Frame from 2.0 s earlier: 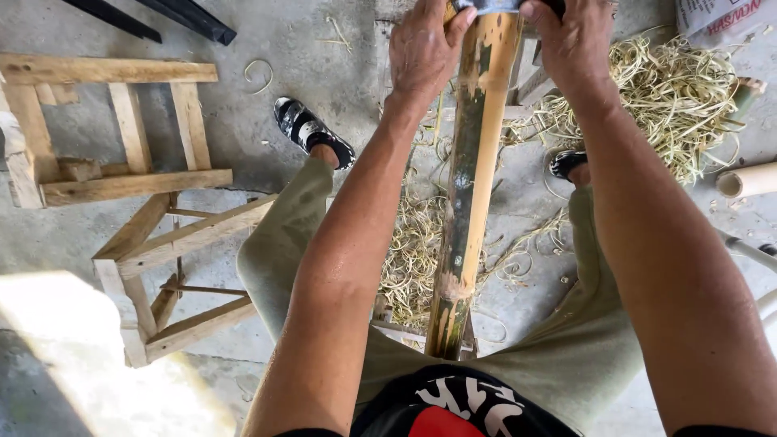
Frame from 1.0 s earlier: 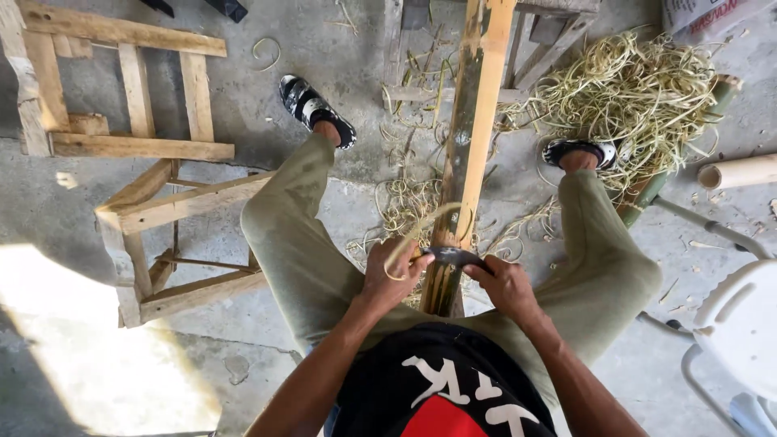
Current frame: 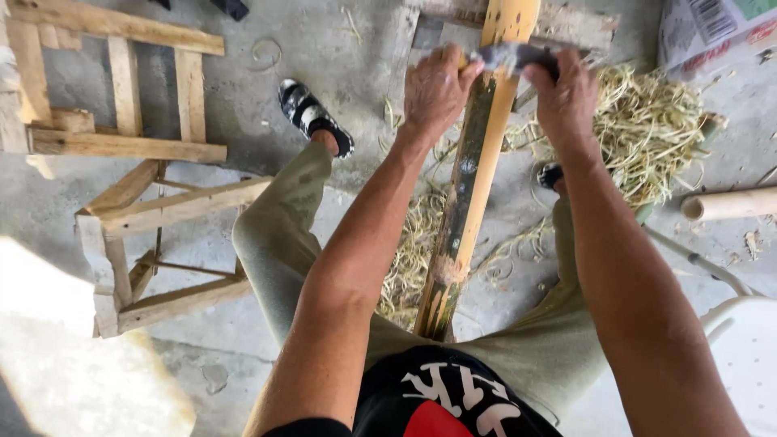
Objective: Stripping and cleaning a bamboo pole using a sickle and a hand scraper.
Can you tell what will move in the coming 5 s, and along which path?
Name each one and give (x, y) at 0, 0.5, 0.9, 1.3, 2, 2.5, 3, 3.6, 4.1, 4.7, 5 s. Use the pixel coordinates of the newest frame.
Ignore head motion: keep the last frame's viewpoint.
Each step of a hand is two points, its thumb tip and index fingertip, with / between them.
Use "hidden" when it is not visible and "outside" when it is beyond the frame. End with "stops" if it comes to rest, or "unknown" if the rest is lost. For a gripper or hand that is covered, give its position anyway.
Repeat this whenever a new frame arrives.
curved sickle with yellow handle: (495, 56) (455, 236) (471, 121) (500, 5) (468, 175) (474, 170) (454, 261) (460, 235) (458, 253) (461, 239) (352, 215)
left hand: (481, 63)/(459, 71) (441, 244)/(426, 235) (454, 124)/(433, 134) (488, 11)/outside (456, 181)/(439, 174) (460, 178)/(439, 175) (442, 261)/(426, 255) (448, 246)/(428, 249) (453, 265)/(432, 263) (445, 263)/(429, 269) (374, 239)/(357, 226)
right hand: (528, 62)/(545, 62) (487, 249)/(499, 259) (506, 126)/(519, 140) (532, 12)/outside (499, 185)/(516, 194) (504, 176)/(514, 183) (477, 276)/(492, 279) (481, 246)/(493, 243) (478, 257)/(482, 261) (504, 239)/(500, 237) (490, 217)/(499, 201)

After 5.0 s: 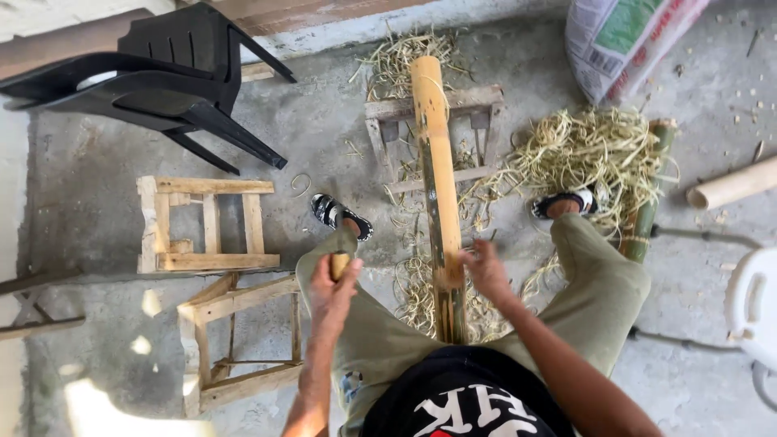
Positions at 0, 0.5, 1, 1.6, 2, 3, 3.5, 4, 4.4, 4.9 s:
curved sickle with yellow handle: (340, 249) (308, 230) (297, 219) (295, 221) (291, 227) (311, 218) (301, 226) (293, 239) (377, 194) (420, 174)
left hand: (357, 260)/(347, 260) (321, 267)/(308, 267) (312, 263)/(297, 257) (310, 267)/(295, 265) (308, 273)/(292, 272) (323, 264)/(309, 262) (316, 267)/(302, 272) (321, 277)/(306, 281) (388, 232)/(374, 229) (396, 193)/(392, 206)
right hand: (462, 252)/(470, 243) (421, 204)/(455, 176) (418, 84)/(443, 58) (413, 164)/(451, 142) (414, 245)/(449, 226) (415, 242)/(448, 229) (424, 243)/(447, 232) (431, 233)/(456, 224) (426, 239)/(454, 231) (501, 192)/(517, 191)

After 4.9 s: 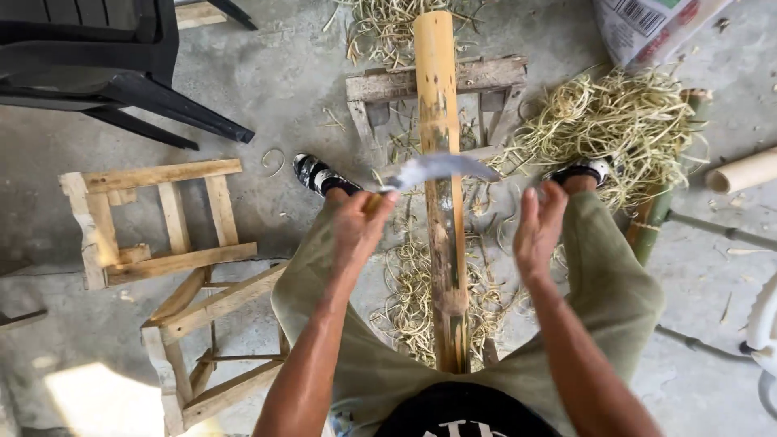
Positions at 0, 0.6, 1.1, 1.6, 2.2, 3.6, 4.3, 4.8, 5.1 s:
curved sickle with yellow handle: (422, 169) (437, 79) (444, 108) (448, 175) (443, 152) (443, 202) (445, 108) (449, 129) (451, 213)
left hand: (392, 197)/(386, 209) (424, 85)/(401, 92) (434, 118)/(409, 118) (437, 187)/(415, 192) (434, 159)/(413, 171) (433, 209)/(415, 223) (435, 118)/(412, 130) (437, 139)/(411, 147) (439, 223)/(417, 233)
right hand: (524, 189)/(541, 181) (454, 88)/(468, 94) (460, 117)/(475, 124) (473, 183)/(479, 184) (464, 156)/(473, 161) (463, 204)/(470, 207) (467, 121)/(478, 118) (467, 141)/(480, 143) (471, 226)/(481, 219)

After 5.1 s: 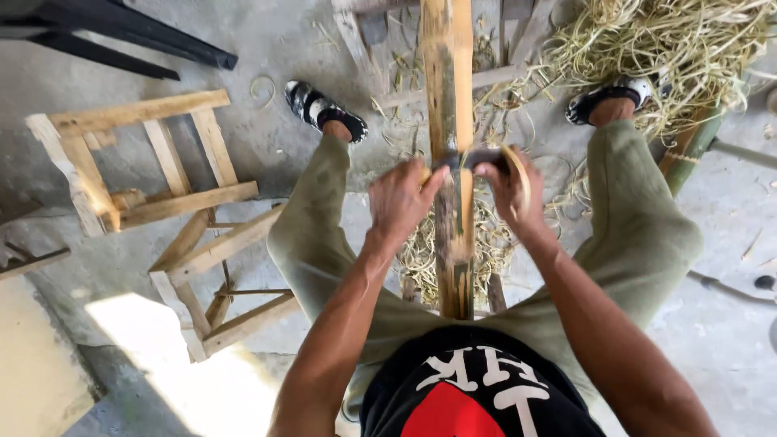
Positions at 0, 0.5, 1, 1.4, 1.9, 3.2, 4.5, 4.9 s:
curved sickle with yellow handle: (458, 160) (455, 176) (454, 126) (453, 81) (459, 251) (458, 111) (448, 12) (454, 135)
left hand: (444, 174)/(421, 185) (439, 183)/(417, 195) (432, 3)/(412, 10) (439, 94)/(416, 103) (445, 255)/(424, 254) (443, 120)/(419, 131) unknown
right hand: (480, 175)/(494, 164) (480, 181)/(495, 187) outside (478, 96)/(500, 90) (482, 258)/(505, 262) (478, 122)/(511, 122) outside (478, 141)/(500, 143)

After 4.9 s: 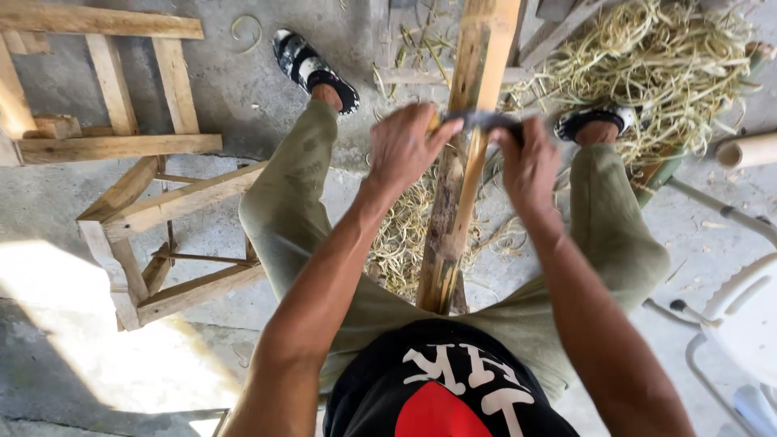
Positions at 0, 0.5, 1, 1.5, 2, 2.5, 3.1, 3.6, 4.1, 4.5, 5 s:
curved sickle with yellow handle: (474, 120) (460, 121) (462, 120) (464, 118) (458, 139) (481, 7) (475, 82) (456, 178) (470, 143) (483, 113) (457, 202)

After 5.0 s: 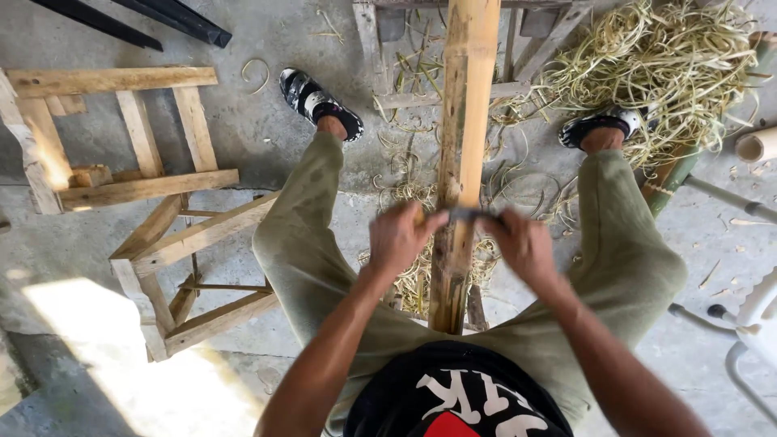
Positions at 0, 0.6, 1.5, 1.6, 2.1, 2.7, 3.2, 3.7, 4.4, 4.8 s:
curved sickle with yellow handle: (460, 214) (474, 72) (303, 114) (317, 106) (375, 101) outside (460, 26) (461, 56) (455, 60) (460, 17)
partly peeled bamboo pole: (465, 131) (465, 131) (465, 129) (465, 132) (467, 130) (449, 129) stops
left hand: (443, 217)/(418, 226) (457, 84)/(430, 98) (286, 180)/(302, 201) (298, 179)/(312, 198) (347, 144)/(353, 169) outside/(423, 11) (450, 35)/(417, 45) (448, 70)/(416, 82) (440, 69)/(412, 86) (448, 25)/(414, 36)
right hand: (484, 220)/(496, 228) (500, 82)/(517, 80) (424, 190)/(475, 173) (429, 198)/(475, 191) (461, 189)/(471, 176) outside/(508, 0) (483, 47)/(501, 47) (482, 78)/(501, 78) (483, 69)/(491, 71) (483, 25)/(497, 30)

